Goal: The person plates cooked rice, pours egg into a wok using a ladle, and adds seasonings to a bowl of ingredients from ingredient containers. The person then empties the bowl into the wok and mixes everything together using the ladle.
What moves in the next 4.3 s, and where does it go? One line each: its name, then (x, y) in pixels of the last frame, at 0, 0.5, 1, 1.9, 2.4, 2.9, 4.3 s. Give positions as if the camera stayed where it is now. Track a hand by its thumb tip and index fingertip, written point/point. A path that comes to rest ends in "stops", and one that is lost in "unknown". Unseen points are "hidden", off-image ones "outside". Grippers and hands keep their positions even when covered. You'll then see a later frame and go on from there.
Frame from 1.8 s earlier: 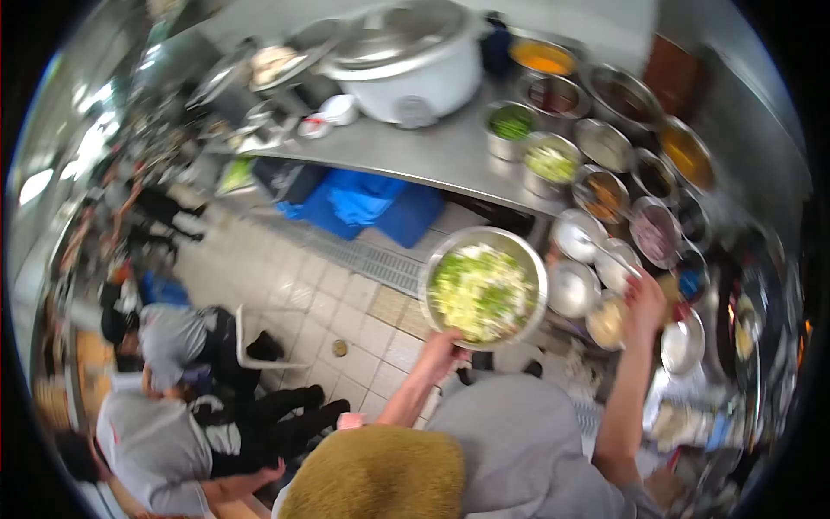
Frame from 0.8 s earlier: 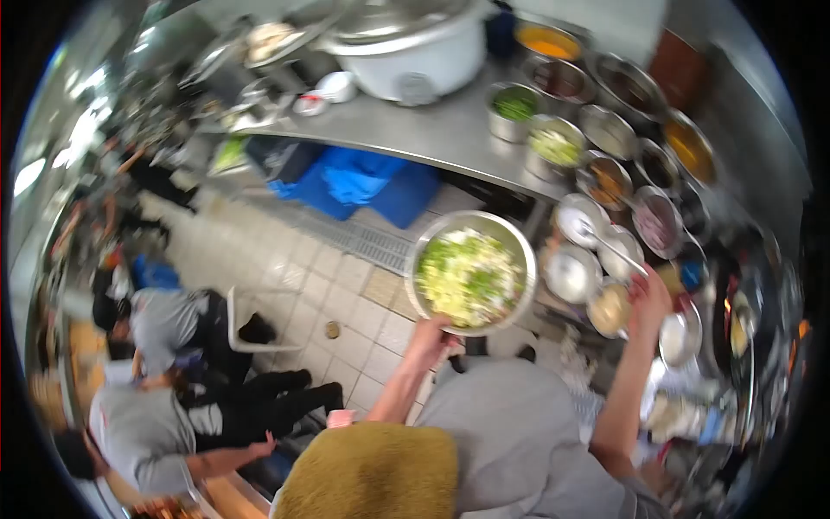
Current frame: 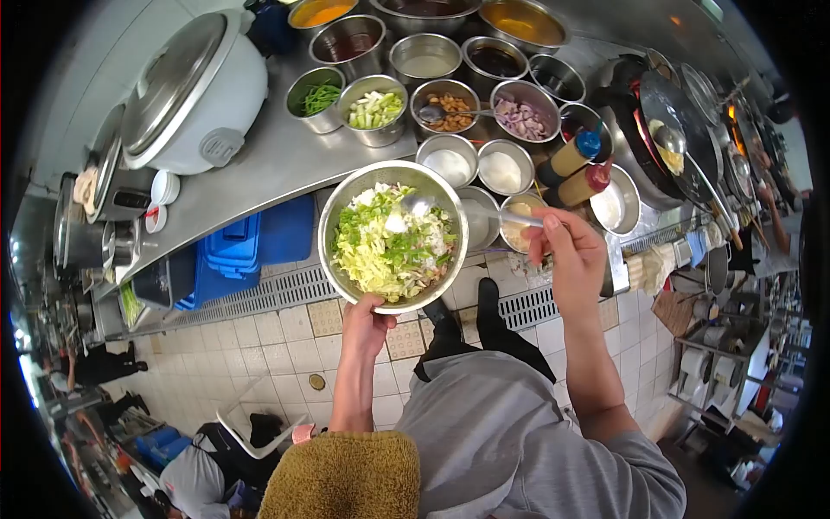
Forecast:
steel colander bowl: (393, 236) (398, 236) (391, 238) (394, 237) (454, 243) (590, 286) (663, 233)
small metal seasoning spoon: (469, 211) (517, 177) (523, 181) (534, 182) (555, 234) hidden hidden
left hand: (377, 297)/(382, 287) (377, 293)/(380, 284) (372, 294)/(376, 286) (373, 294)/(378, 286) (433, 305)/(433, 295) (570, 347)/(567, 336) (667, 282)/(661, 274)
right hand: (553, 218)/(539, 208) (540, 186)/(537, 183) (569, 198)/(560, 193) (584, 205)/(574, 196) (583, 249)/(578, 241) (679, 322)/(681, 311) (726, 231)/(720, 230)

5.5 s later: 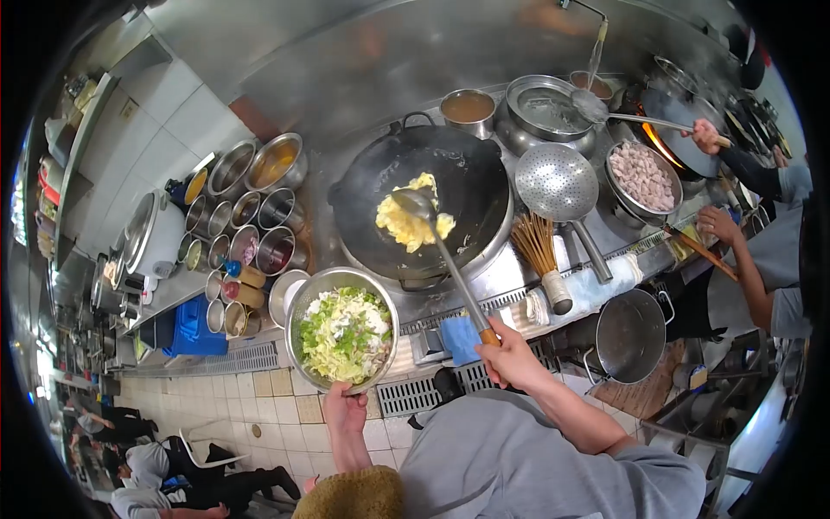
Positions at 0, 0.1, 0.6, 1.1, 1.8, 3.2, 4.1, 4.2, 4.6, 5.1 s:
steel colander bowl: (341, 330) (339, 327) (336, 301) (343, 283) (386, 175) (334, 479) outside outside hidden hidden
long metal ladle with wooden handle: (453, 269) (439, 261) (446, 253) (454, 252) (487, 257) (450, 241) (459, 243) (455, 244) (459, 245) (454, 234)
left hand: (346, 382)/(345, 372) (344, 378)/(342, 368) (337, 353)/(337, 347) (338, 336)/(339, 329) (363, 215)/(359, 208) (363, 504)/(358, 497) outside outside (383, 476)/(386, 467) (473, 360)/(475, 363)
right hand: (477, 351)/(478, 322) (473, 327)/(471, 303) (471, 326)/(471, 298) (477, 334)/(479, 302) (515, 351)/(517, 325) (484, 309)/(485, 290) (483, 309)/(484, 302) (471, 309)/(474, 304) (483, 302)/(481, 297) (485, 291)/(480, 275)

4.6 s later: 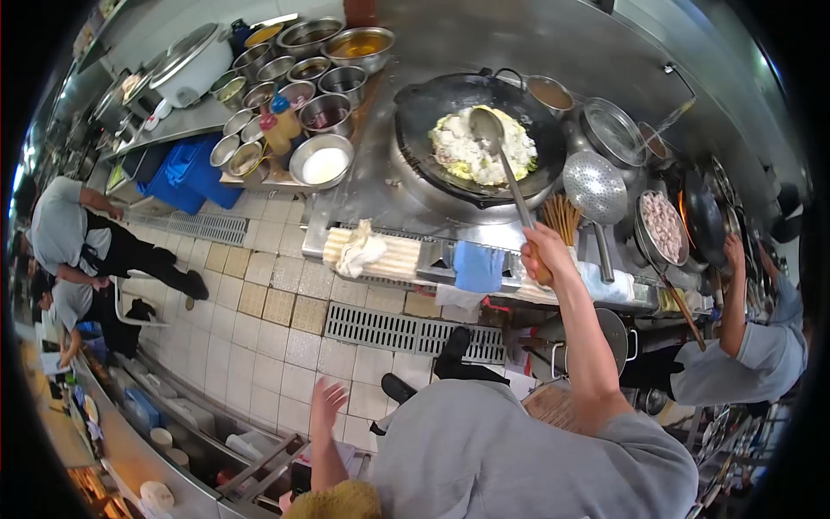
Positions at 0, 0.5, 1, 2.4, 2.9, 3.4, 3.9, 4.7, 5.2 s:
long metal ladle with wooden handle: (511, 182) (522, 163) (532, 170) (539, 189) (540, 175) (564, 98) (568, 64) (569, 39) (533, 70)
large black wok: (481, 136) (481, 136) (481, 136) (476, 169) (480, 139) (477, 156) (477, 164) (478, 139) (477, 138)
left hand: (320, 384)/(323, 377) (458, 301)/(455, 307) (437, 325)/(429, 328) (487, 256)/(473, 259) (491, 196)/(479, 197) (502, 221)/(485, 226) (490, 260)/(476, 264) (485, 196)/(472, 200) (480, 197)/(473, 197)
right hand: (526, 229)/(520, 227) (535, 218)/(531, 207) (555, 226)/(543, 217) (574, 268)/(577, 238) (571, 229)/(551, 220) (605, 61)/(605, 80) (622, 10)/(616, 34) (651, 12)/(643, 32) (567, 36)/(570, 56)

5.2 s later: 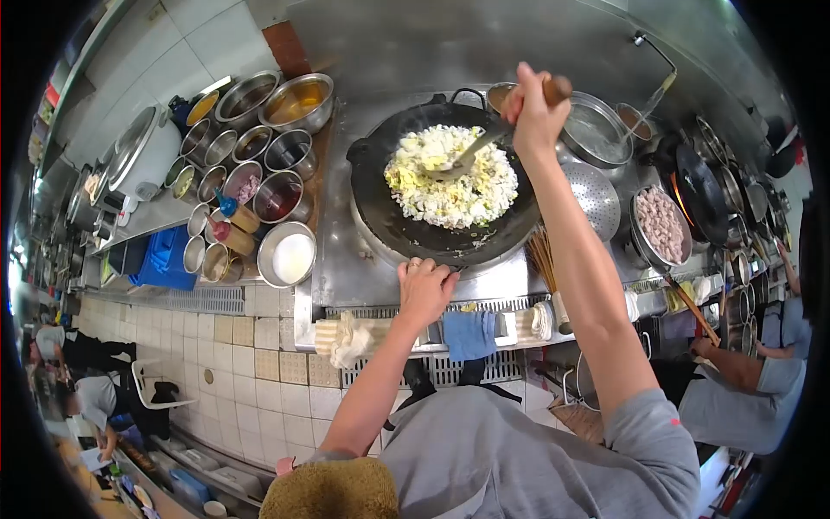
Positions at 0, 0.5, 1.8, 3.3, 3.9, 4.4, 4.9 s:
long metal ladle with wooden handle: (486, 138) (464, 144) (536, 196) (500, 168) (467, 189) (448, 177) (462, 163)
large black wok: (445, 180) (440, 185) (444, 229) (447, 184) stops
left hand: (455, 277)/(447, 277) (455, 275)/(446, 277) (475, 315)/(452, 329) (467, 275)/(455, 280) (460, 278)/(451, 278) stops
right hand: (524, 73)/(532, 103) (485, 74)/(495, 105) (610, 81)/(611, 107) (532, 111)/(537, 136) (483, 132)/(501, 162) (448, 121)/(472, 150) (450, 79)/(464, 104)

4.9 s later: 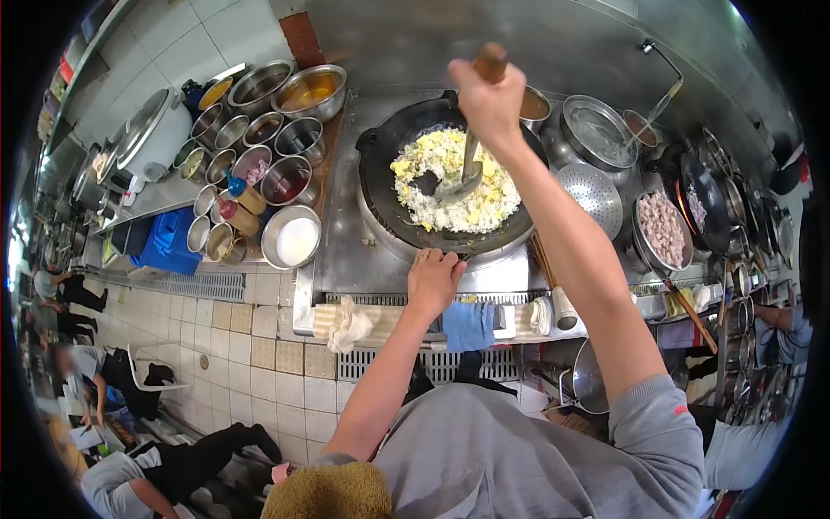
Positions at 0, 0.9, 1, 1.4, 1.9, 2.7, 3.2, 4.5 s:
long metal ladle with wooden handle: (469, 145) (486, 160) (480, 146) (504, 154) (520, 139) (548, 134) (557, 138) (496, 134)
large black wok: (449, 175) (448, 174) (448, 175) (451, 174) (466, 171) (463, 213) (468, 212) (449, 174)
left hand: (462, 265)/(452, 264) (463, 265)/(454, 263) (462, 266)/(453, 264) (462, 265)/(453, 264) (465, 265)/(459, 264) (476, 343)/(457, 355) (491, 342)/(469, 353) (462, 265)/(455, 264)
right hand: (461, 67)/(474, 90) (519, 108)/(525, 130) (515, 87)/(525, 112) (540, 92)/(552, 124) (548, 84)/(551, 106) (628, 64)/(625, 85) (632, 44)/(632, 69) (542, 79)/(549, 106)

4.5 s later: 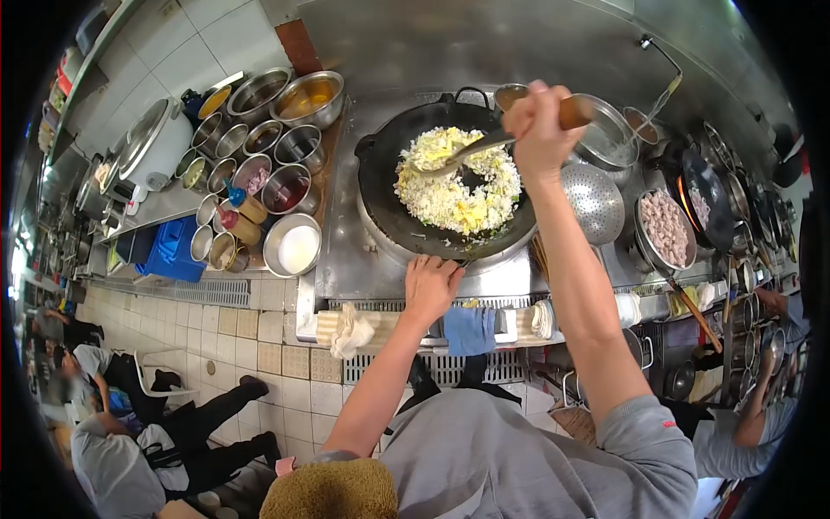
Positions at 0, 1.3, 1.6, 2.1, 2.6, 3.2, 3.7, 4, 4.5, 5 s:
long metal ladle with wooden handle: (488, 141) (508, 193) (550, 185) (483, 165) (540, 164) (530, 188) (556, 146) (537, 154) (550, 126) (520, 149)
large black wok: (446, 180) (487, 181) (487, 184) (466, 181) (460, 180) (457, 212) (480, 230) (475, 213) (483, 213) (476, 176)
left hand: (461, 271)/(454, 270) (462, 270)/(453, 270) (462, 269)/(454, 269) (462, 272)/(453, 271) (460, 270)/(452, 269) (474, 300)/(457, 311) (485, 354)/(468, 364) (487, 330)/(470, 339) (490, 337)/(473, 344) (465, 303)/(459, 288)
right hand: (533, 83)/(541, 110) (492, 148)/(507, 176) (548, 127)/(557, 160) (498, 127)/(511, 154) (574, 109)/(585, 144) (610, 122)/(612, 150) (644, 62)/(644, 92) (602, 70)/(604, 94) (618, 26)/(616, 52) (549, 96)/(560, 124)

